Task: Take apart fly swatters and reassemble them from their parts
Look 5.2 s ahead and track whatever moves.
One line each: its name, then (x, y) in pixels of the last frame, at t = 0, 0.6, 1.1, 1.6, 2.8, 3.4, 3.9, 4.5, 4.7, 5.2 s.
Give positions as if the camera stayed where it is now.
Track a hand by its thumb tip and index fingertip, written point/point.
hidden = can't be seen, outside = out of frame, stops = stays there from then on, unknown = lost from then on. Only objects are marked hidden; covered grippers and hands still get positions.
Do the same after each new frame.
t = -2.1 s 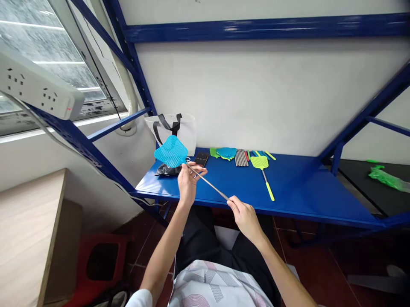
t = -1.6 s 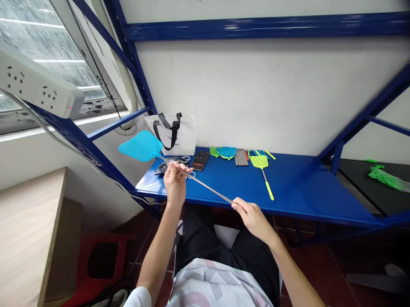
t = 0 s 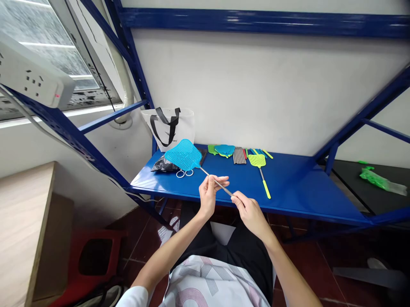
blue telescopic fly swatter: (206, 173) (215, 173) (209, 172) (191, 172) (206, 176) (221, 186) (225, 182) (226, 185) (221, 182) (216, 181)
left hand: (213, 176)/(220, 181) (222, 180)/(229, 185) (210, 171)/(215, 176) (175, 156)/(180, 162) (204, 169)/(209, 174) (224, 184)/(230, 191) (220, 175)/(224, 178) (226, 177)/(227, 182) (218, 171)/(219, 175) (214, 173)/(217, 177)
right hand: (233, 196)/(234, 206) (231, 192)/(225, 194) (232, 193)/(230, 199) (247, 208)/(247, 217) (241, 203)/(241, 212) (232, 197)/(225, 197) (230, 193)/(225, 198) (234, 187)/(226, 197) (233, 192)/(226, 187) (246, 190)/(238, 198)

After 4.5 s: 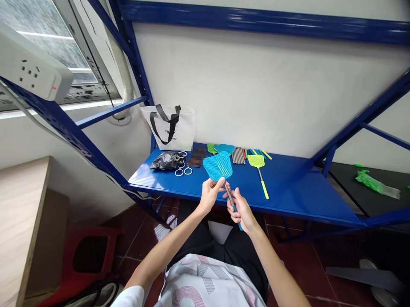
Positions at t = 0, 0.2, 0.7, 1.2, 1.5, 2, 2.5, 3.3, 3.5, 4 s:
blue telescopic fly swatter: (226, 184) (220, 182) (216, 180) (218, 180) (221, 181) (227, 174) stops
yellow-green telescopic fly swatter: (260, 174) (260, 174) (260, 174) (260, 174) (260, 174) (260, 174) (260, 173) (224, 187) (230, 186) (231, 189)
left hand: (225, 177)/(226, 182) (217, 171)/(218, 175) (213, 172)/(216, 177) (215, 173)/(218, 177) (220, 174)/(220, 176) (219, 180)/(222, 180) (215, 183)/(221, 183) (227, 180)/(228, 182) (229, 183)/(231, 183) (229, 186)/(234, 186)
right hand: (233, 187)/(224, 196) (231, 192)/(224, 187) (245, 190)/(236, 197) (232, 190)/(230, 194) (222, 192)/(222, 190) (230, 180)/(230, 178) (260, 173)/(263, 174) (229, 191)/(225, 189) (233, 191)/(228, 190) (233, 193)/(226, 191)

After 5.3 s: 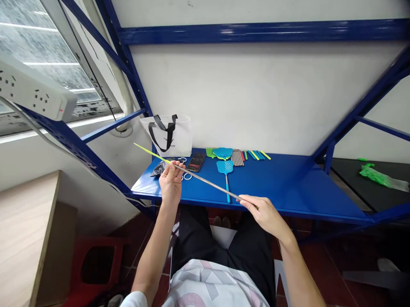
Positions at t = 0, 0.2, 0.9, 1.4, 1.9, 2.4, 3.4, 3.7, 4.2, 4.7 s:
yellow-green telescopic fly swatter: (194, 176) (193, 176) (202, 178) (206, 179) (218, 190) (220, 188) (193, 178) (194, 178) (201, 178) (203, 181)
left hand: (172, 162)/(174, 162) (163, 160)/(166, 161) (170, 161)/(175, 165) (196, 175)/(203, 178) (219, 187)/(227, 191) (223, 186)/(229, 190) (176, 162)/(181, 166) (175, 162)/(180, 166) (206, 175)/(212, 180) (204, 176)/(208, 181)
right hand: (242, 200)/(235, 199) (249, 201)/(242, 199) (263, 203)/(258, 202) (247, 200)/(240, 198) (227, 197)/(220, 192) (228, 196)/(222, 190) (251, 211)/(243, 207) (246, 208)/(242, 209) (226, 195)/(223, 200) (219, 200)/(216, 189)

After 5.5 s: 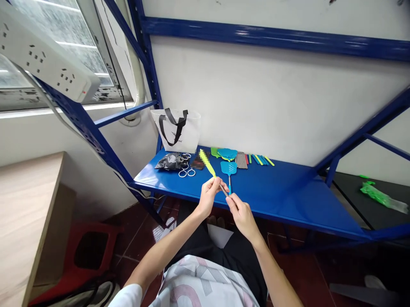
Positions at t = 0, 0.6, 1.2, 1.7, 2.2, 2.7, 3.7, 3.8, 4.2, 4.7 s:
yellow-green telescopic fly swatter: (219, 184) (197, 178) (201, 174) (206, 177) (220, 184) (223, 182) (241, 180) stops
left hand: (217, 175)/(221, 184) (174, 154)/(179, 161) (178, 159)/(185, 165) (204, 173)/(210, 181) (220, 182)/(227, 188) (223, 177)/(227, 179) (228, 190)/(229, 191) (227, 189)/(229, 190) (218, 184)/(220, 185) (213, 184)/(216, 183)
right hand: (228, 198)/(227, 206) (248, 218)/(251, 229) (254, 206)/(252, 208) (237, 200)/(235, 201) (231, 196)/(227, 198) (232, 192)/(230, 195) (242, 185)/(242, 192) (241, 184)/(241, 191) (249, 186)/(248, 191) (254, 191)/(251, 188)

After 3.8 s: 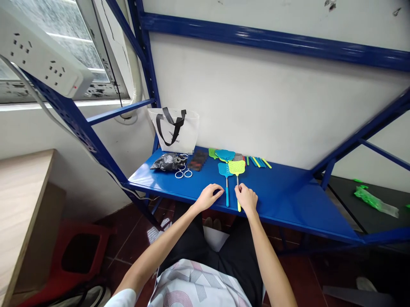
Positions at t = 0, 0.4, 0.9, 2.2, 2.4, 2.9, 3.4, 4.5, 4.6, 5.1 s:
left hand: (224, 190)/(226, 192) (216, 185)/(217, 186) (210, 185)/(213, 184) (210, 184)/(211, 181) stops
right hand: (238, 186)/(239, 192) (246, 188)/(245, 193) (251, 193)/(248, 190) (254, 195)/(250, 195) stops

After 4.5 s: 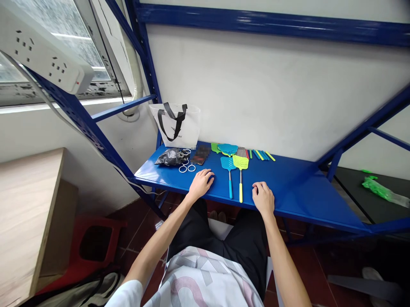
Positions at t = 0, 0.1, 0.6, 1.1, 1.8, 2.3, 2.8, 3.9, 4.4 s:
blue telescopic fly swatter: (229, 174) (229, 174) (229, 174) (229, 174) (229, 177) (263, 180) (285, 181) stops
yellow-green telescopic fly swatter: (241, 176) (241, 176) (241, 176) (241, 176) (231, 174) (263, 174) (290, 178) stops
right hand: (255, 187)/(252, 187) (256, 187)/(252, 187) (256, 187)/(252, 187) (246, 179)/(247, 179) (228, 172)/(231, 174) (261, 174)/(261, 178) (287, 178)/(287, 182) (232, 156)/(232, 150) (230, 153)/(229, 154)

